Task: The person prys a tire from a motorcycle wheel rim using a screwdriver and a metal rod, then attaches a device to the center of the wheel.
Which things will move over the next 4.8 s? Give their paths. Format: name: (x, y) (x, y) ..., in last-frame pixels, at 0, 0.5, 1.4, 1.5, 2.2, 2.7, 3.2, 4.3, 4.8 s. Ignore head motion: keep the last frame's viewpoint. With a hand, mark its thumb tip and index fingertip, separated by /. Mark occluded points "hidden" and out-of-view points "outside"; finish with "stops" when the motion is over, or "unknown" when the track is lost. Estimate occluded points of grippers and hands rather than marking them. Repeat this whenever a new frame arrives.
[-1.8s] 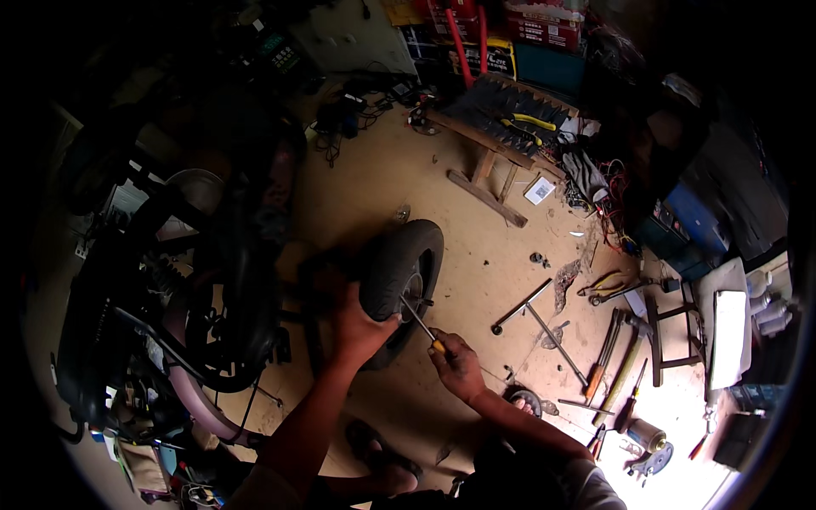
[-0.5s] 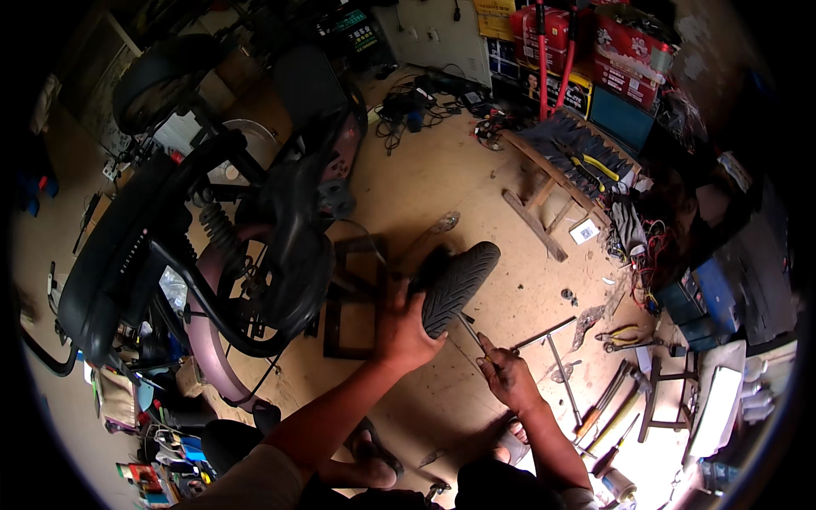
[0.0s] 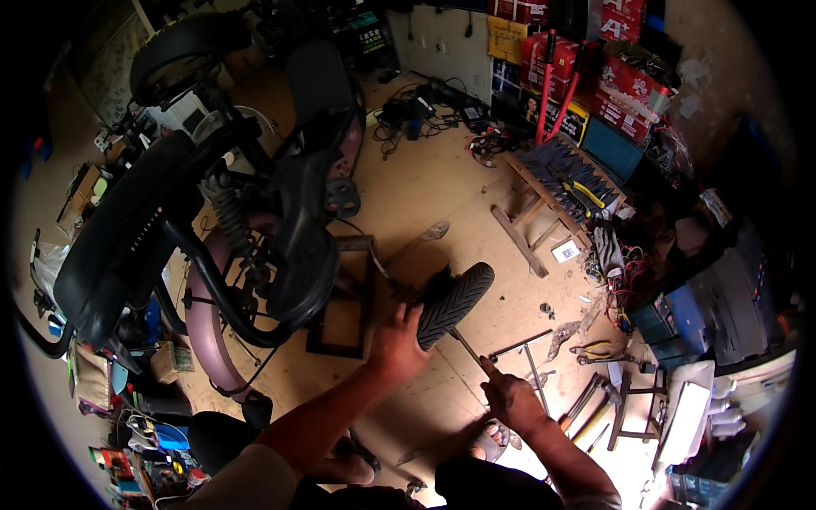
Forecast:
motorcycle wheel with black tire: (451, 303) (463, 313) (438, 289) (437, 288) (421, 311) (417, 318) (414, 323) (411, 315) (407, 317)
long screwdriver with yellow handle: (477, 358) (497, 389) (453, 295) (448, 290) (443, 332) (465, 324) (466, 342) (394, 359) (397, 377)
left hand: (433, 350)/(420, 308) (440, 352)/(425, 302) (442, 268)/(409, 263) (442, 266)/(408, 263) (422, 310)/(412, 267) (412, 321)/(402, 275) (406, 335)/(397, 291) (403, 318)/(384, 279) (388, 315)/(365, 286)
right hand: (484, 389)/(485, 360) (512, 415)/(509, 394) (442, 303)/(434, 303) (437, 300)/(430, 294) (436, 355)/(443, 330) (468, 349)/(461, 320) (494, 360)/(476, 345) (410, 373)/(413, 367) (404, 387)/(411, 389)

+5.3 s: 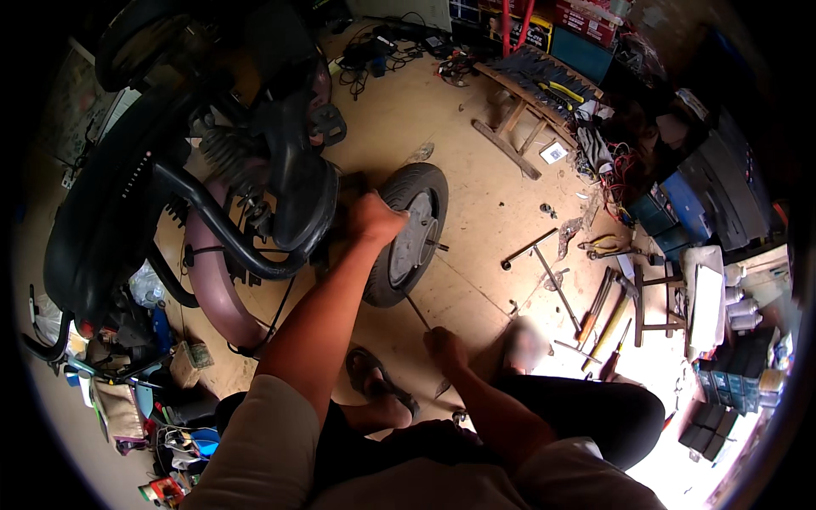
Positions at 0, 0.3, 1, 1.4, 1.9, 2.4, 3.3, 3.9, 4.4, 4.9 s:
motorcycle wheel with black tire: (408, 235) (406, 240) (382, 256) (380, 254) (393, 248) (393, 245) (402, 242) (406, 246) (405, 252) (401, 254)
long screwdriver with yellow handle: (421, 319) (407, 322) (386, 322) (398, 320) (434, 333) stops
metal pry rod with orange handle: (595, 307) (595, 307) (595, 307) (595, 307) (599, 300) (598, 301) (432, 251) (485, 211) (485, 242) (463, 265)
left hand: (404, 215)/(377, 202) (395, 224)/(363, 209) (365, 255)/(329, 239) (358, 257)/(322, 238) (370, 252)/(337, 230) (373, 253)/(348, 237) (379, 252)/(355, 235) (389, 261)/(360, 236) (414, 237)/(386, 216) (404, 239)/(383, 218)
right hand: (427, 336)/(432, 340) (401, 344)/(403, 348) (368, 336)/(375, 344) (390, 343)/(411, 341) (579, 317)/(590, 313) (583, 319)/(586, 321) (423, 278)/(425, 277) (504, 226)/(484, 218) (488, 267)/(478, 249) (463, 291)/(459, 275)

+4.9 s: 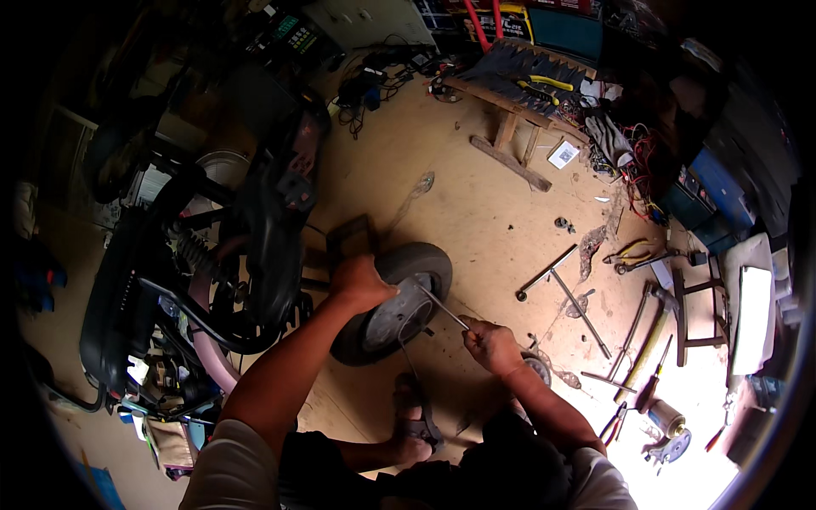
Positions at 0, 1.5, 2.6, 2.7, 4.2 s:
metal pry rod with orange handle: (453, 315) (448, 271) (406, 311) (405, 312) (476, 285)
left hand: (394, 290)/(374, 269) (395, 283)/(374, 264) (393, 277)/(371, 255) (392, 277)/(370, 256) (372, 321)/(348, 294)
right hand: (468, 335)/(463, 318) (469, 274)/(468, 274) (392, 339)/(393, 336) (390, 336)/(391, 334) (501, 296)/(486, 281)

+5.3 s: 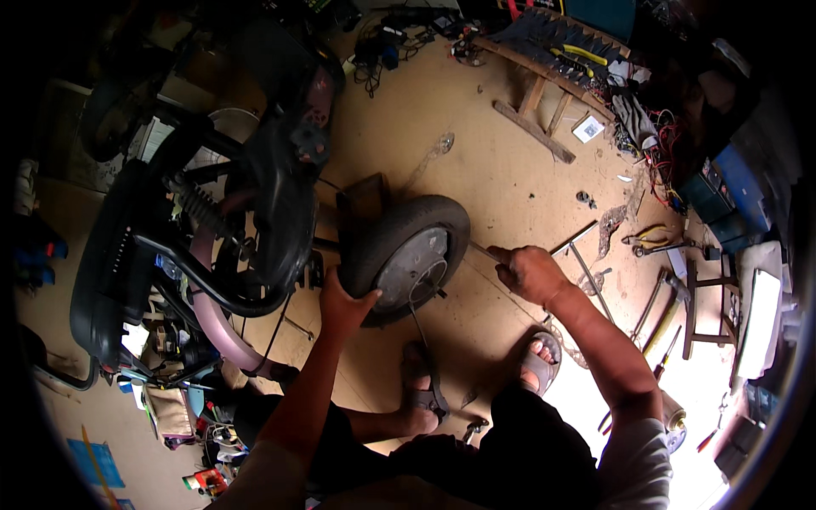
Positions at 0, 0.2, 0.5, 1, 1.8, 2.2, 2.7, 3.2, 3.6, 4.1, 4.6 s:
metal pry rod with orange handle: (487, 254) (494, 256) (492, 258) (482, 264) (455, 261) (451, 246) (500, 283) (421, 313) (428, 299) (432, 294) (459, 300)
left hand: (376, 293)/(350, 266) (371, 298)/(354, 261) (373, 296)/(352, 258) (421, 243)/(400, 216) (392, 253)/(377, 233) (396, 245)/(378, 234) (394, 242)/(372, 231) (388, 242)/(366, 235) (395, 239)/(373, 223) (388, 239)/(368, 227) (383, 244)/(363, 227)
right hand: (505, 272)/(493, 251) (508, 275)/(499, 255) (504, 276)/(496, 255) (493, 290)/(488, 269) (485, 277)/(472, 262) (468, 259)/(462, 254) (498, 296)/(496, 297) (415, 339)/(427, 336) (402, 302)/(407, 300) (431, 314)/(430, 315) (476, 325)/(478, 326)

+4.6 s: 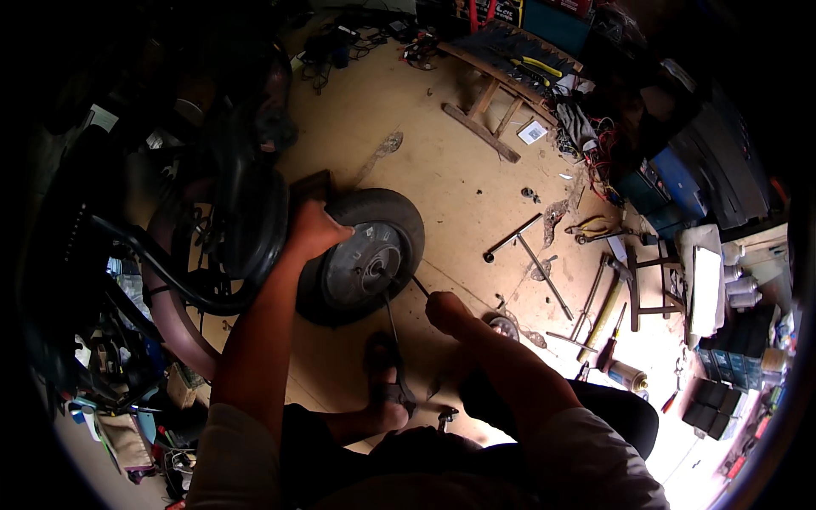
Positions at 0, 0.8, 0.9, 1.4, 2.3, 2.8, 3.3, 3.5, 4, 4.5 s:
long screwdriver with yellow handle: (396, 349) (396, 349) (396, 349) (395, 334) (434, 309) (390, 268) (366, 269) (364, 262) (366, 261) (427, 287)
left hand: (354, 231)/(330, 214) (364, 226)/(340, 205) (362, 224)/(341, 208) (353, 231)/(329, 213) (360, 221)/(335, 204) (368, 217)/(343, 207) (375, 215)/(344, 205) (374, 195)/(340, 195) (357, 215)/(324, 198) (350, 233)/(316, 202)
right hand: (435, 316)/(437, 317) (466, 306)/(465, 301) (466, 306)/(466, 298) (403, 323)/(408, 321) (427, 322)/(432, 317) (388, 286)/(398, 274) (368, 283)/(372, 273) (368, 272)/(368, 275) (369, 272)/(368, 277) (409, 292)/(412, 290)

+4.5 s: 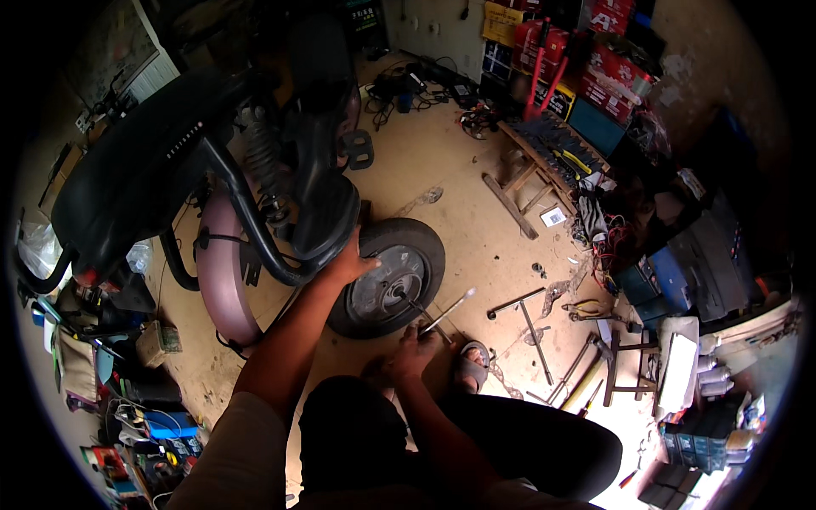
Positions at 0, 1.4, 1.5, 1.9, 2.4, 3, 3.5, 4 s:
long screwdriver with yellow handle: (436, 321) hidden hidden (339, 367) stops
left hand: (377, 261)/(355, 225) (388, 296)/(366, 257) (386, 307)/(360, 273) (384, 331)/(360, 311) (385, 331)/(355, 315) (383, 331)/(358, 313) (377, 332)/(364, 323) (372, 330)/(355, 313)
right hand: (414, 325)/(416, 325) (387, 274)/(361, 260) (380, 277)/(356, 267) (378, 302)/(371, 299) (360, 299)/(356, 294) (359, 298)/(358, 294) (359, 322)/(357, 320) (404, 367)/(411, 364)

